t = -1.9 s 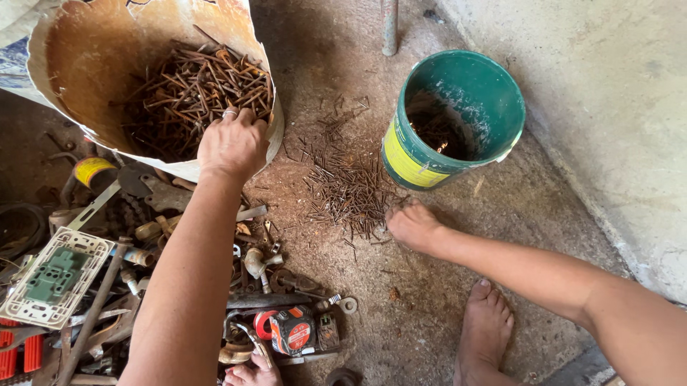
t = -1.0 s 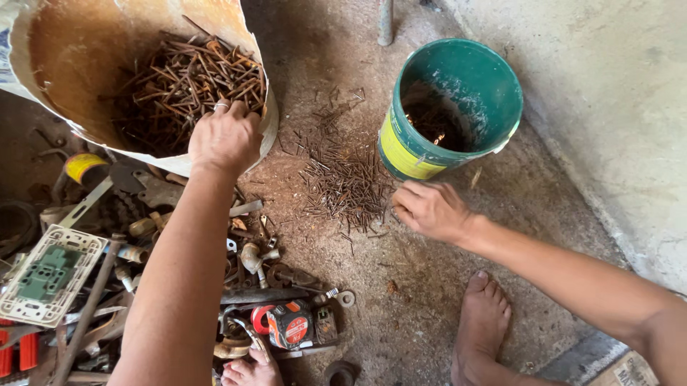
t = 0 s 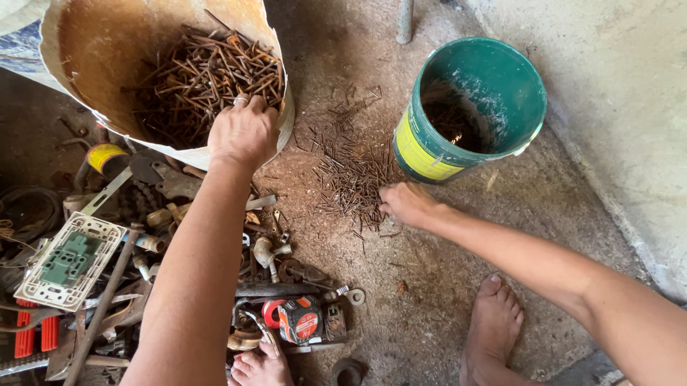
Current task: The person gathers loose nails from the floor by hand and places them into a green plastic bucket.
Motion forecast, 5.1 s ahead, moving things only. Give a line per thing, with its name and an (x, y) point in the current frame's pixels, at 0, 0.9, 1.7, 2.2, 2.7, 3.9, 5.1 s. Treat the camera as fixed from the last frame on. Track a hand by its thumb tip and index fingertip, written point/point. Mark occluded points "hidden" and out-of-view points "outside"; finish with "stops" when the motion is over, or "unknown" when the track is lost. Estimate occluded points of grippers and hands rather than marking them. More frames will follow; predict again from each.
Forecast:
right hand: (382, 208)/(396, 210) (449, 139)/(446, 132) (360, 252)/(352, 244) (362, 239)/(373, 241) (396, 191)/(401, 190) (403, 251)/(407, 254) (399, 227)/(396, 231)

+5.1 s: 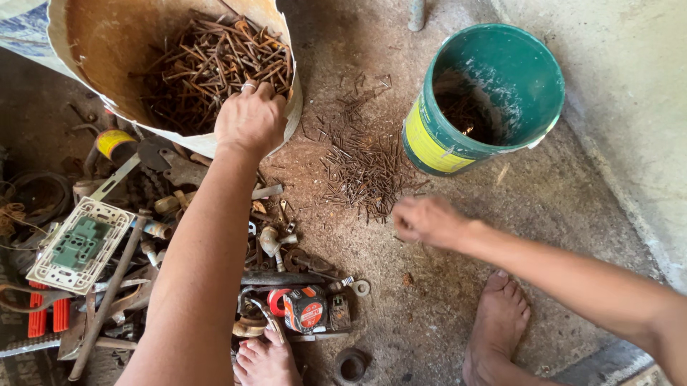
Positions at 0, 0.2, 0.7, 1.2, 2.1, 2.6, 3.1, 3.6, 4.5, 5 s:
left hand: (268, 115)/(273, 115) (278, 112)/(273, 118) (281, 111)/(272, 114) (262, 117)/(270, 114) (251, 133)/(271, 96) (285, 119)/(273, 109) (283, 125)/(279, 106) (269, 111)/(269, 119) (270, 106)/(269, 114) (274, 108)/(271, 114)
right hand: (407, 220)/(404, 223) (435, 160)/(440, 164) (398, 243)/(398, 244) (410, 240)/(394, 241) (445, 125)/(449, 132) (371, 187)/(368, 183) (373, 188)/(378, 185) (381, 179)/(379, 178) (386, 181)/(382, 181) (378, 193)/(376, 188)

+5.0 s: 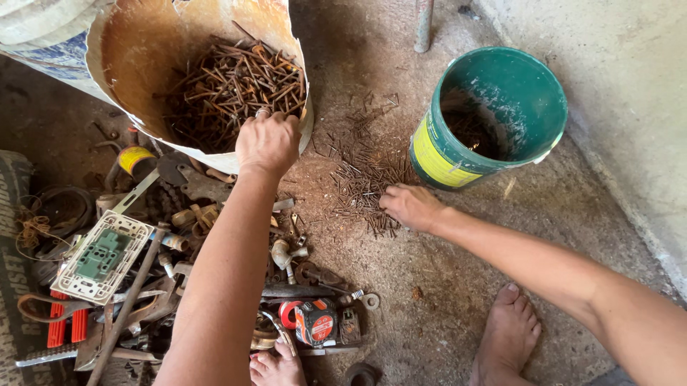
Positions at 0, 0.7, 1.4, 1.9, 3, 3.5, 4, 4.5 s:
small bunch of rusty nails: (380, 204) (393, 189) (448, 127) hidden hidden hidden hidden hidden
left hand: (289, 129)/(286, 135) (290, 127)/(285, 134) (283, 129)/(283, 130) (295, 199)/(311, 186) (270, 202)/(277, 187) (462, 103)/(459, 96) (284, 190)/(279, 180) (274, 196)/(271, 191)
right hand: (388, 210)/(386, 205) (398, 194)/(397, 190) (450, 136)/(460, 128) (421, 159)/(461, 156) (423, 161)/(454, 154) (425, 162)/(446, 149) (421, 163)/(447, 159) (418, 162)/(446, 157)

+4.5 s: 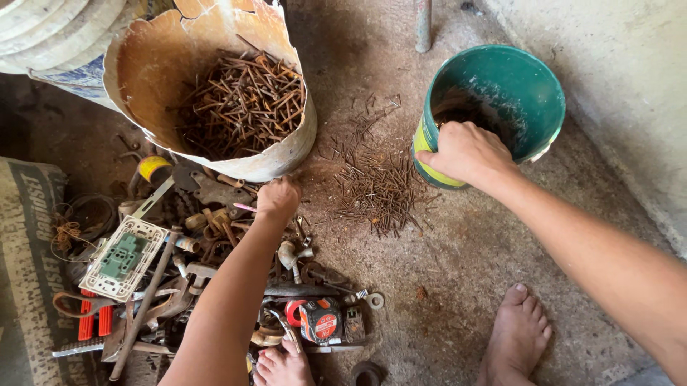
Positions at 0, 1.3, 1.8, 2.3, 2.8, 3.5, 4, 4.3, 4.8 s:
small bunch of rusty nails: hidden hidden hidden hidden hidden (329, 187) (331, 191) (330, 194) (462, 57)
left hand: (286, 195)/(284, 191) (322, 219)/(314, 216) (444, 92)/(439, 83) (322, 186)/(311, 195) (295, 217)/(309, 210) (321, 201)/(315, 199) (330, 205)/(316, 202) (330, 208)/(321, 203) (461, 56)/(458, 60)

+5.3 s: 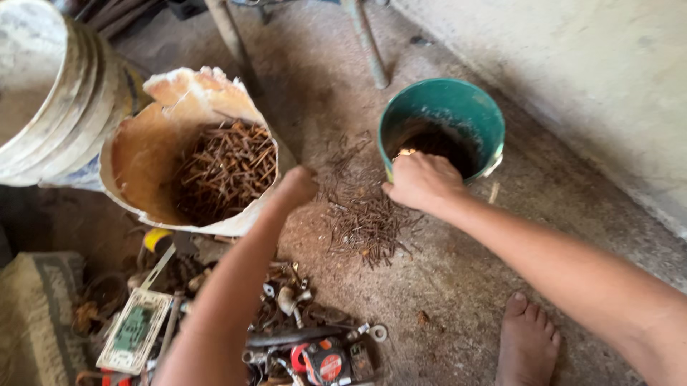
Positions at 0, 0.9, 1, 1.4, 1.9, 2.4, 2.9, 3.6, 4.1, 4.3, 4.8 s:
small bunch of rusty nails: hidden hidden hidden hidden hidden hidden hidden hidden (341, 200) (342, 201) (330, 178)
left hand: (307, 185)/(315, 175) (324, 198)/(325, 191) (319, 197)/(310, 190) (337, 207)/(341, 191) (336, 209)/(347, 185) (341, 198)/(340, 197) (336, 182)/(338, 179) (361, 132)/(357, 129) (340, 215)/(340, 212) (344, 216)/(343, 212) (342, 175)/(343, 178)
right hand: (389, 187)/(409, 188) (388, 178)/(411, 183) (389, 178)/(410, 184) (386, 177)/(407, 180) (387, 181)/(409, 182) (385, 177)/(407, 176) (388, 177)/(409, 178) (393, 175)/(411, 181) (387, 177)/(409, 181) (387, 176)/(409, 180) (387, 173)/(409, 173)

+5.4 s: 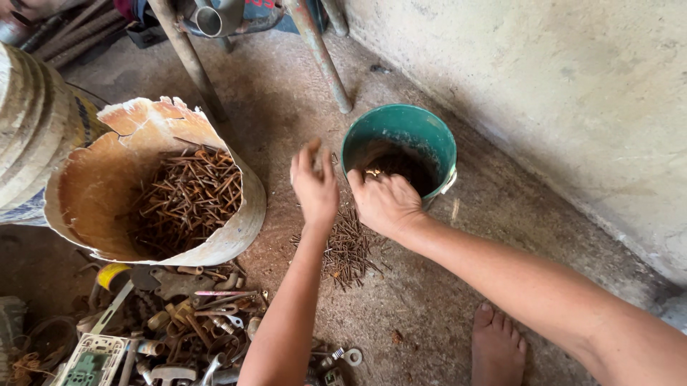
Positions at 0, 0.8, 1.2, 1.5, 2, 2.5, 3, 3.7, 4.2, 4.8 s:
small bunch of rusty nails: hidden (324, 222) (323, 222) (324, 225) (312, 223) (305, 198) (340, 157) hidden hidden hidden
small bunch of rusty nails: hidden hidden hidden hidden hidden hidden hidden (323, 235) (296, 208) hidden
left hand: (326, 152)/(320, 144) (326, 246)/(325, 230) (326, 238)/(319, 212) (327, 241)/(321, 235) (318, 224)/(314, 226) (314, 195)/(314, 194) (343, 159)/(338, 149) (336, 252)/(332, 251) (306, 201)/(307, 207) (315, 190)/(318, 182)
right hand: (367, 197)/(365, 180) (356, 192)/(365, 183) (353, 195)/(364, 182) (355, 194)/(365, 181) (354, 194)/(365, 183) (352, 197)/(362, 184) (362, 194)/(368, 191) (353, 195)/(362, 181) stops

